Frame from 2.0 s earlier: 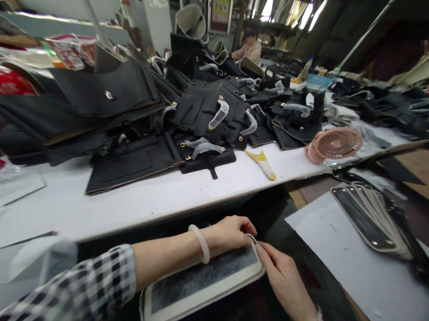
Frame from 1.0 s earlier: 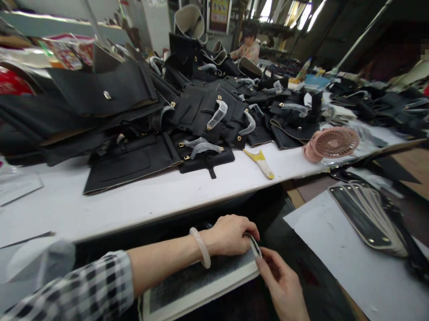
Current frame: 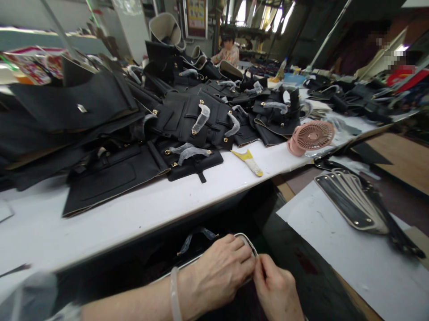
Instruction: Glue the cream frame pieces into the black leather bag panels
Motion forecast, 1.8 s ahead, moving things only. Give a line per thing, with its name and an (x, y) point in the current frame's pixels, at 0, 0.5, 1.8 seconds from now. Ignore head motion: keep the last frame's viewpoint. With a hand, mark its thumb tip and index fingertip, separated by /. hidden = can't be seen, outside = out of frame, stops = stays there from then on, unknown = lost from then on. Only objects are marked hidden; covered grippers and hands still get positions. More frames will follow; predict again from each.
black leather bag with cream-edged base panel: (191, 266) (205, 294) (197, 285)
left hand: (248, 280)/(250, 273) (238, 245)/(252, 242) (241, 245)/(247, 244)
right hand: (259, 260)/(256, 274) (255, 258)/(254, 263) (244, 243)/(236, 244)

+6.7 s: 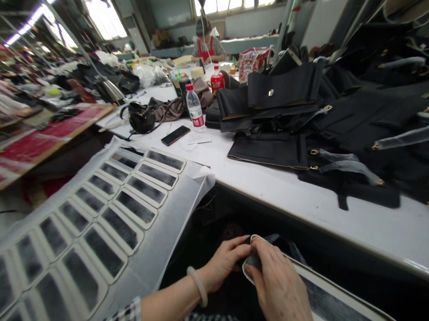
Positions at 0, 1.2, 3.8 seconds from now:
black leather bag with cream-edged base panel: (320, 299) (318, 304) (294, 284)
right hand: (259, 261)/(252, 242) (264, 269)/(247, 245) (315, 235)/(312, 246)

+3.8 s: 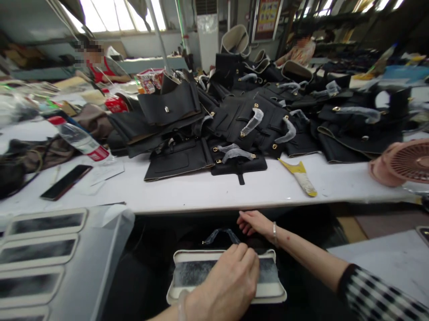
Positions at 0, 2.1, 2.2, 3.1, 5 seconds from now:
black leather bag with cream-edged base panel: (211, 275) (201, 280) (207, 282) (221, 275) (206, 271)
right hand: (235, 214)/(237, 224) (177, 256)/(178, 251) (180, 257)/(178, 248) (242, 252)/(235, 245) (277, 279)/(268, 280)

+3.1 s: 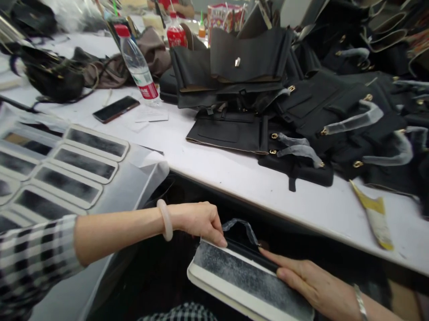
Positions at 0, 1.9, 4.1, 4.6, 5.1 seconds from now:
black leather bag with cream-edged base panel: (247, 279) (226, 261) (249, 289) (252, 281) (253, 282)
left hand: (225, 247)/(222, 245) (289, 317)/outside unknown
right hand: (277, 269)/(262, 251) (294, 306)/(279, 297) (199, 305)/(207, 290) (203, 292)/(204, 277) (212, 305)/(214, 287)

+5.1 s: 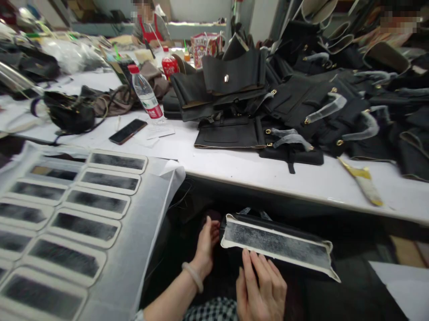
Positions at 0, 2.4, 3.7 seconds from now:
yellow forked scraper tool: (362, 181) (350, 283) (333, 297)
right hand: (248, 273)/(247, 255) (336, 275)/(336, 278) (343, 284)/(313, 303)

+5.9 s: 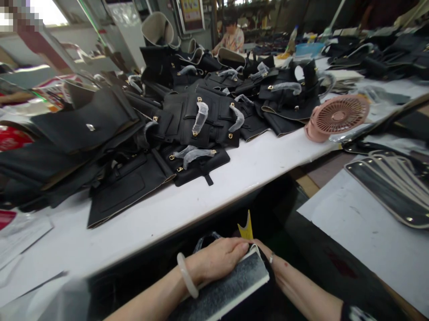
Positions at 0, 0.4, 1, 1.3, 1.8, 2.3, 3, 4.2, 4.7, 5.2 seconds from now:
black leather bag with cream-edged base panel: (225, 291) (216, 299) (221, 295) (224, 292) (227, 292) (217, 299) (219, 292) (227, 280) (189, 315) (183, 318)
yellow forked scraper tool: (248, 234) (264, 231) (274, 240) (272, 235) (272, 241) (273, 259) (278, 247) (260, 232) (219, 268) (162, 286)
left hand: (252, 244)/(258, 254) (251, 246)/(253, 254) (249, 246)/(240, 213) (248, 244)/(253, 233) (248, 243)/(251, 246) (248, 243)/(252, 254) (250, 249)/(256, 241) (169, 264)/(183, 247) outside/(167, 296) outside/(160, 296)
right hand: (240, 236)/(238, 247) (263, 231)/(268, 237) (255, 224)/(269, 231) (247, 225)/(261, 229) (247, 226)/(261, 232) (250, 235)/(264, 246) (276, 223)/(259, 234) (251, 241)/(247, 235) (205, 270)/(215, 256) (136, 294)/(160, 278)

